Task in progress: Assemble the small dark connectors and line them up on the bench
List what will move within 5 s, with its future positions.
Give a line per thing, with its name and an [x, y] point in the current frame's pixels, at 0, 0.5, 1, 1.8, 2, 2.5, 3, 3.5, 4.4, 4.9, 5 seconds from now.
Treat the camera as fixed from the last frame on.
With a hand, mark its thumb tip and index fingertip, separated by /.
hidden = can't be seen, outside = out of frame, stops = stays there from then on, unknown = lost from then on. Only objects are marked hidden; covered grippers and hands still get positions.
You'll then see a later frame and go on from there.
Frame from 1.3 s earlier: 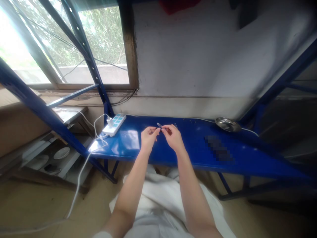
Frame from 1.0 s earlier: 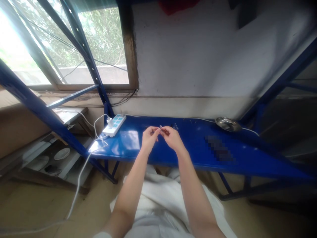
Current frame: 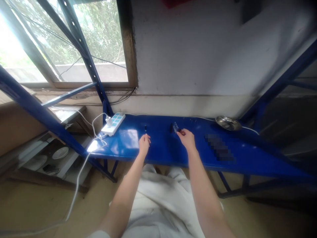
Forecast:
small black connector body: [146, 126] [146, 126] [146, 126] [146, 126] [146, 126] [147, 126] [153, 121] [161, 126] [159, 124] [152, 122] [157, 121]
small silvery connector sleeve: [146, 128] [146, 128] [146, 128] [146, 128] [146, 128] [150, 124] [155, 121] [164, 126] [165, 125] [165, 122] [171, 120]
left hand: [147, 134]/[150, 139] [148, 136]/[151, 140] [148, 136]/[151, 141] [148, 136]/[149, 134] [142, 127]/[140, 124] [148, 126]/[147, 123] [149, 119]/[151, 120] [160, 123]/[161, 122] [157, 121]/[158, 122] [155, 119]/[153, 120] [160, 119]/[157, 119]
right hand: [177, 132]/[179, 134] [171, 134]/[172, 134] [171, 134]/[172, 134] [176, 135]/[176, 135] [177, 135]/[179, 134] [169, 129]/[169, 128] [165, 126]/[164, 130] [170, 120]/[168, 131] [165, 125]/[164, 122] [169, 125]/[167, 124] [173, 124]/[172, 122]

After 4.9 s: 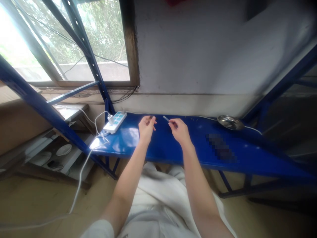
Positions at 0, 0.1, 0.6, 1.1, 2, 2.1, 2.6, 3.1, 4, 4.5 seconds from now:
small black connector body: [153, 119] [157, 118] [171, 131] [172, 133] [172, 133] [172, 133] [169, 132] [159, 127] [162, 124] [162, 124]
small silvery connector sleeve: [166, 119] [172, 117] [181, 132] [179, 134] [179, 134] [179, 134] [179, 134] [178, 135] [167, 126] [167, 126]
left hand: [156, 117]/[154, 118] [161, 117]/[158, 117] [173, 133]/[171, 131] [174, 134]/[172, 135] [172, 135]/[173, 130] [172, 135]/[173, 131] [168, 133]/[168, 132] [159, 128]/[157, 128] [159, 126]/[158, 125] [160, 125]/[162, 121]
right hand: [170, 123]/[168, 122] [174, 122]/[172, 121] [180, 134]/[181, 134] [179, 136]/[179, 136] [179, 136]/[179, 136] [179, 136]/[179, 136] [179, 136]/[179, 136] [179, 135]/[179, 136] [168, 128]/[169, 131] [170, 128]/[170, 130]

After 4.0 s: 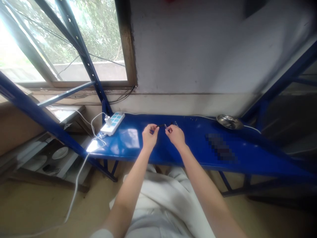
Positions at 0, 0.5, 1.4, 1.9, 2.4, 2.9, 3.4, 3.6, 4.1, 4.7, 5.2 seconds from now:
small black connector body: [172, 132] [172, 132] [172, 132] [172, 132] [172, 132] [172, 132] [172, 132] [172, 132] [171, 130] [168, 129] [166, 129]
small black connector body: [160, 126] [160, 125] [163, 128] [148, 127] stops
small silvery connector sleeve: [165, 127] [166, 127] [165, 128] [155, 128] [147, 129] hidden hidden hidden [147, 127] stops
left hand: [158, 128]/[157, 127] [159, 127]/[160, 123] [162, 127]/[162, 126] [149, 126]/[149, 125] [146, 126]/[147, 125] [145, 126]/[146, 124] [147, 126]/[147, 123] [154, 121]/[155, 118] [169, 136]/[173, 129] [167, 129]/[167, 128] [166, 129]/[166, 127]
right hand: [167, 130]/[168, 133] [169, 130]/[169, 132] [166, 130]/[166, 131] [173, 130]/[171, 132] [176, 130]/[174, 132] [177, 130]/[176, 132] [179, 131]/[177, 132] [181, 132]/[180, 133] [180, 136]/[180, 135] [177, 134]/[178, 134] [174, 134]/[174, 135]

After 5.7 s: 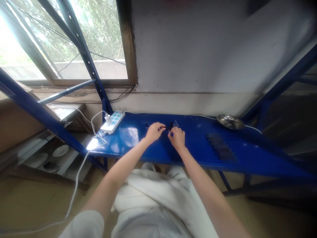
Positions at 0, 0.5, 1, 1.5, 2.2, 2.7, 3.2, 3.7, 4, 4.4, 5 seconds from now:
small black connector body: [165, 128] [161, 124] [150, 124] [149, 124] [149, 125] [149, 125] [150, 125] [150, 125] [150, 125] hidden hidden
small silvery connector sleeve: [169, 131] [163, 125] [150, 126] [150, 126] [150, 126] [150, 126] [150, 126] [150, 126] [150, 126] hidden hidden
small black connector body: [172, 128] [172, 128] [172, 128] [172, 128] [172, 128] [172, 128] [172, 127] [168, 126] [164, 125] [160, 124] [157, 126]
small silvery connector sleeve: [177, 127] [177, 127] [177, 127] [177, 127] [177, 127] [177, 127] [177, 127] [177, 127] [176, 129] [169, 124] [165, 125]
left hand: [164, 128]/[165, 127] [161, 123]/[161, 122] [151, 122]/[151, 122] [150, 123]/[150, 123] [150, 124]/[150, 123] [162, 121]/[163, 119] [169, 131]/[172, 127] [167, 128]/[167, 127] [164, 126]/[164, 126] [160, 125]/[159, 124] [156, 125]/[155, 125]
right hand: [171, 132]/[171, 135] [168, 133]/[168, 131] [170, 135]/[168, 133] [170, 135]/[168, 134] [171, 135]/[169, 134] [176, 134]/[175, 133] [175, 136]/[175, 133] [172, 134]/[174, 131] [172, 134]/[173, 132] [172, 128]/[171, 129] [171, 126]/[170, 127]

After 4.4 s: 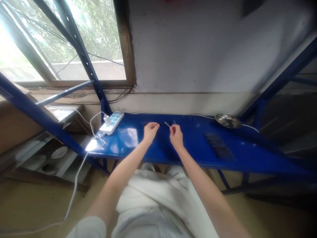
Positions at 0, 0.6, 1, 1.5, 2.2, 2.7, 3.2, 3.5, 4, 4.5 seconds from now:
small black connector body: [159, 124] [155, 126] [156, 125] [159, 124] [160, 114] [153, 124] stops
small silvery connector sleeve: [167, 124] [164, 125] [163, 124] [163, 124] [163, 115] [153, 126] stops
left hand: [159, 125]/[158, 124] [154, 126]/[154, 126] [154, 125]/[154, 126] [157, 124]/[156, 124] [159, 116]/[157, 115] [153, 124]/[152, 122] [151, 125]/[152, 125] [151, 124]/[152, 124] [151, 124]/[152, 123] [153, 125]/[154, 120]
right hand: [171, 127]/[170, 129] [169, 126]/[168, 127] [168, 124]/[167, 126] [167, 123]/[166, 125] [173, 124]/[172, 122] [178, 129]/[176, 128] stops

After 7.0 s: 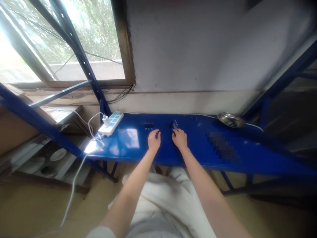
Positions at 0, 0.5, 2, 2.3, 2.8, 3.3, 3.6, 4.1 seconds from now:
small black connector body: [158, 133] [157, 132] [160, 132] [162, 133] [164, 131] [162, 122] [156, 123] [155, 124]
small silvery connector sleeve: [175, 129] [170, 126] [166, 132] [166, 133] [167, 131] [164, 125] [157, 126] [155, 127]
left hand: [159, 133]/[160, 130] [158, 132]/[158, 130] [157, 133]/[158, 129] [160, 134]/[162, 131] [163, 132]/[164, 130] [163, 121]/[163, 121] [157, 123]/[156, 124] [156, 124]/[155, 124]
right hand: [174, 133]/[172, 130] [170, 133]/[168, 133] [169, 136]/[165, 134] [168, 135]/[165, 133] [169, 134]/[166, 130] stops

